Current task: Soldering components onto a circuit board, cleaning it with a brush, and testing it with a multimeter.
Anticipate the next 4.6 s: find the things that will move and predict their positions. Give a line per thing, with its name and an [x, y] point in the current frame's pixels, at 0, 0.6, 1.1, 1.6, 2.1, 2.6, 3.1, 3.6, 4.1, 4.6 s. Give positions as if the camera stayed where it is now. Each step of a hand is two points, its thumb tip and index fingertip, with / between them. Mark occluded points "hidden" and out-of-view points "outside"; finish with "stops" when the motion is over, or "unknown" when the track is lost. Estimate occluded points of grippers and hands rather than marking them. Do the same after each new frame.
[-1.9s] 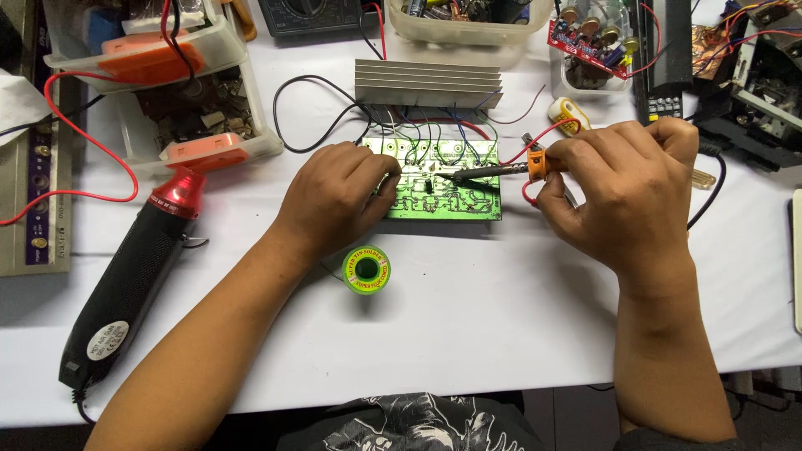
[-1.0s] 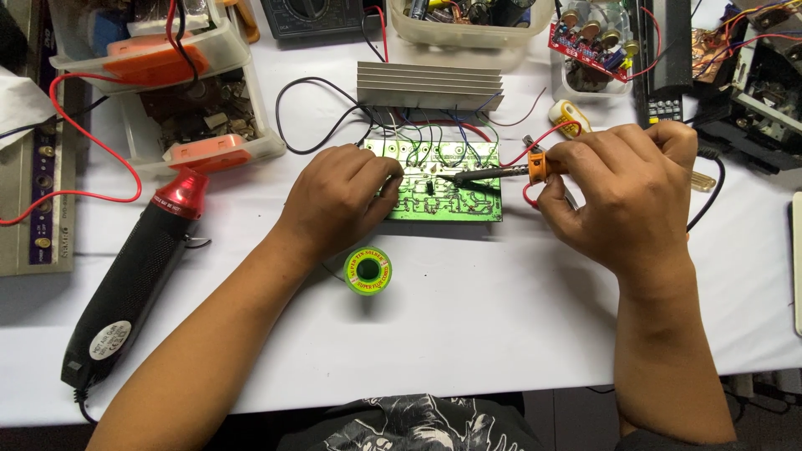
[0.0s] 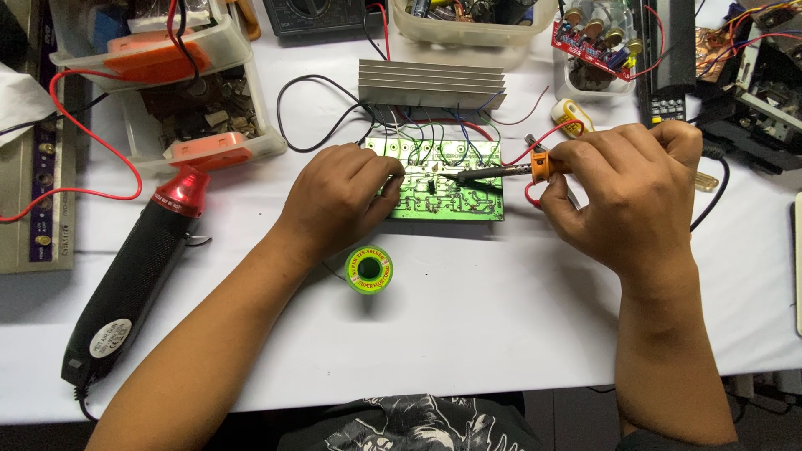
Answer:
right hand: [564, 166]/[560, 168] [566, 164]/[561, 169] [566, 164]/[561, 169] [569, 161]/[567, 166] [567, 163]/[562, 171] [566, 164]/[561, 172] [569, 165]/[562, 173] [565, 166]/[560, 171] [566, 167]/[561, 170] [581, 169]/[572, 173]

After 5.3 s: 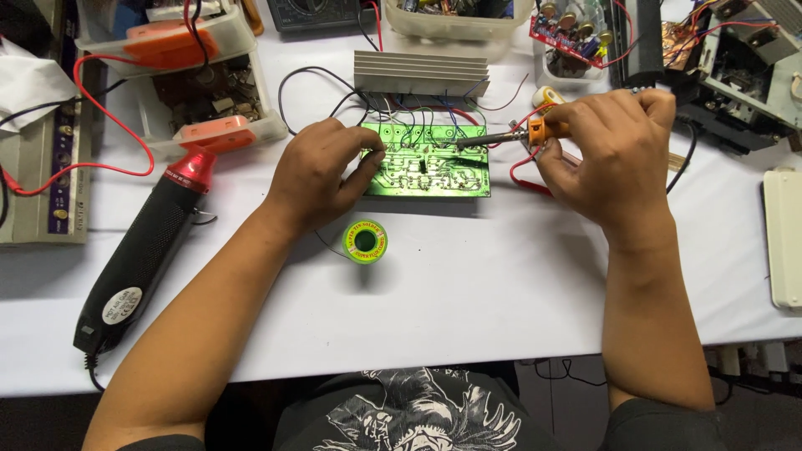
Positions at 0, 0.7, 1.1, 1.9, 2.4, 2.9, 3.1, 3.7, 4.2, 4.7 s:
orange-handled soldering iron: [536, 130] [536, 123] [538, 111] [532, 117] [532, 119] [539, 122] [545, 131] [540, 134] [536, 134] [535, 140]
thin solder wire strand: [387, 150] [377, 139] [373, 134] [375, 134] [375, 136] [383, 137] [394, 141] [400, 143] stops
left hand: [378, 153]/[376, 152] [368, 138]/[366, 139] [361, 137]/[362, 139] [363, 137]/[363, 138] [364, 136]/[364, 137] [374, 138]/[374, 138] [383, 142]/[383, 138] [390, 144]/[388, 143] [393, 147]/[395, 142] [393, 145]/[395, 142]
right hand: [557, 136]/[552, 128] [553, 132]/[551, 118] [559, 121]/[552, 109] [552, 127]/[546, 115] [554, 124]/[548, 115] [562, 124]/[558, 120] [564, 131]/[560, 127] [567, 132]/[556, 133] [564, 131]/[550, 136] [562, 141]/[550, 139]

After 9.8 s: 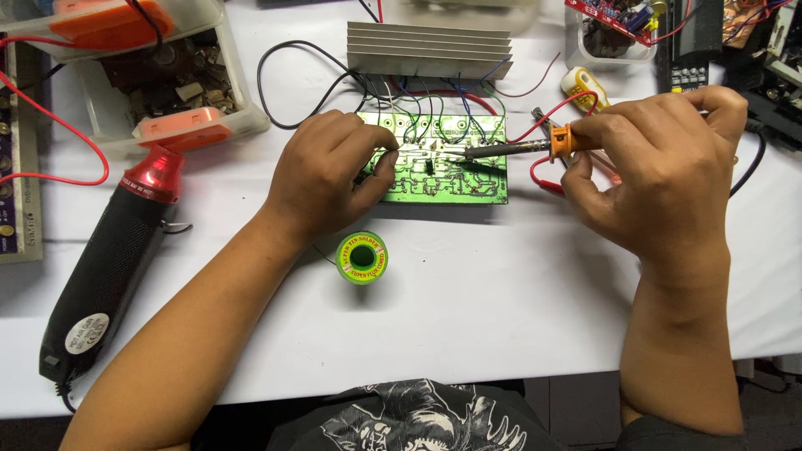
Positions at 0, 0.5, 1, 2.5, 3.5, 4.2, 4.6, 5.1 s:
thin solder wire strand: [401, 149] [401, 153] [401, 155] [402, 155] [405, 156] [408, 156] [400, 152] [372, 133]
left hand: [391, 150]/[386, 150] [383, 154]/[383, 152] [385, 152]/[383, 154] [382, 154]/[382, 154] [387, 155]/[387, 156] [393, 155]/[391, 160] [387, 152]/[382, 154] [359, 134]/[356, 137]
right hand: [593, 143]/[580, 144] [584, 144]/[575, 144] [576, 142]/[570, 148] [576, 146]/[570, 148] [575, 144]/[567, 150] [578, 141]/[571, 145] [584, 143]/[575, 144] [598, 139]/[589, 134]

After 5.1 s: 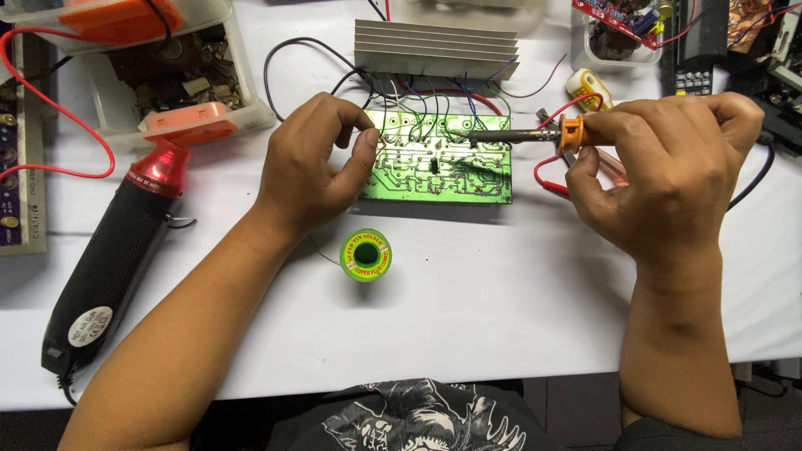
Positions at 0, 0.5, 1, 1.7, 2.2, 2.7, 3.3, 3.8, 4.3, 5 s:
orange-handled soldering iron: [571, 133] [574, 128] [570, 127] [566, 129] [602, 93] [516, 194] [551, 165] [585, 97] [580, 119] [549, 133]
thin solder wire strand: [378, 130] [353, 131] [373, 123] [387, 129] [398, 138] [432, 179] [407, 156] [386, 136] [380, 140] [387, 147]
left hand: [365, 132]/[363, 135] [339, 134]/[339, 137] [360, 126]/[355, 127] [373, 132]/[373, 133] [388, 140]/[385, 141] [424, 176]/[428, 177] [398, 157]/[405, 153] [375, 137]/[373, 138] [371, 140]/[363, 142] [375, 151]/[372, 149]
right hand: [604, 140]/[595, 135] [603, 135]/[594, 126] [599, 134]/[591, 128] [591, 132]/[588, 129] [628, 118]/[629, 95] [479, 193]/[488, 160] [513, 160]/[522, 149] [602, 111]/[599, 99] [602, 133]/[598, 107] [571, 132]/[570, 132]

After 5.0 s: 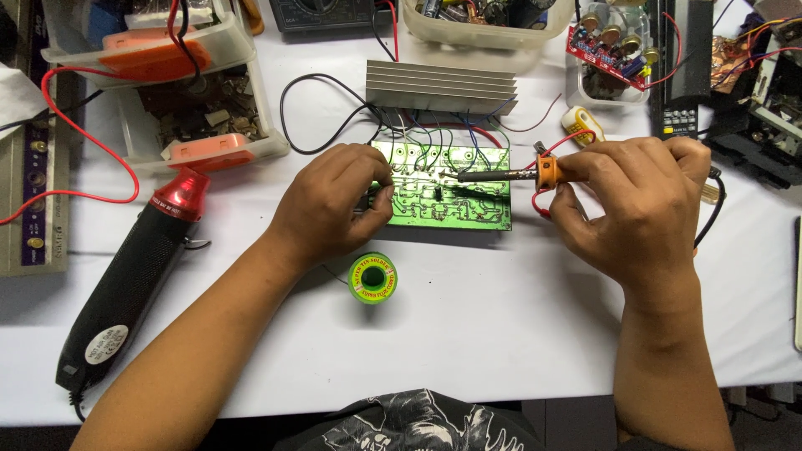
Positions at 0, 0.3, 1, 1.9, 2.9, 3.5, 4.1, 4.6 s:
orange-handled soldering iron: [546, 172] [544, 173] [540, 175] [539, 175] [539, 175] [570, 177] [564, 182] [563, 182]
thin solder wire strand: [396, 182] [397, 181] [396, 183] [397, 182] [404, 183] [413, 189] [420, 193] [421, 194]
left hand: [385, 185]/[383, 184] [386, 186]/[381, 187] [382, 187]/[380, 188] [384, 185]/[382, 188] [395, 184]/[393, 183] [402, 192]/[400, 189] [410, 191]/[406, 191] [410, 190]/[408, 190]
right hand: [567, 171]/[566, 172] [563, 171]/[565, 174] [566, 171]/[558, 176] [564, 170]/[559, 178] [562, 171]/[558, 175] [593, 175]/[593, 176] [588, 178]/[586, 187] [591, 179]/[583, 186]

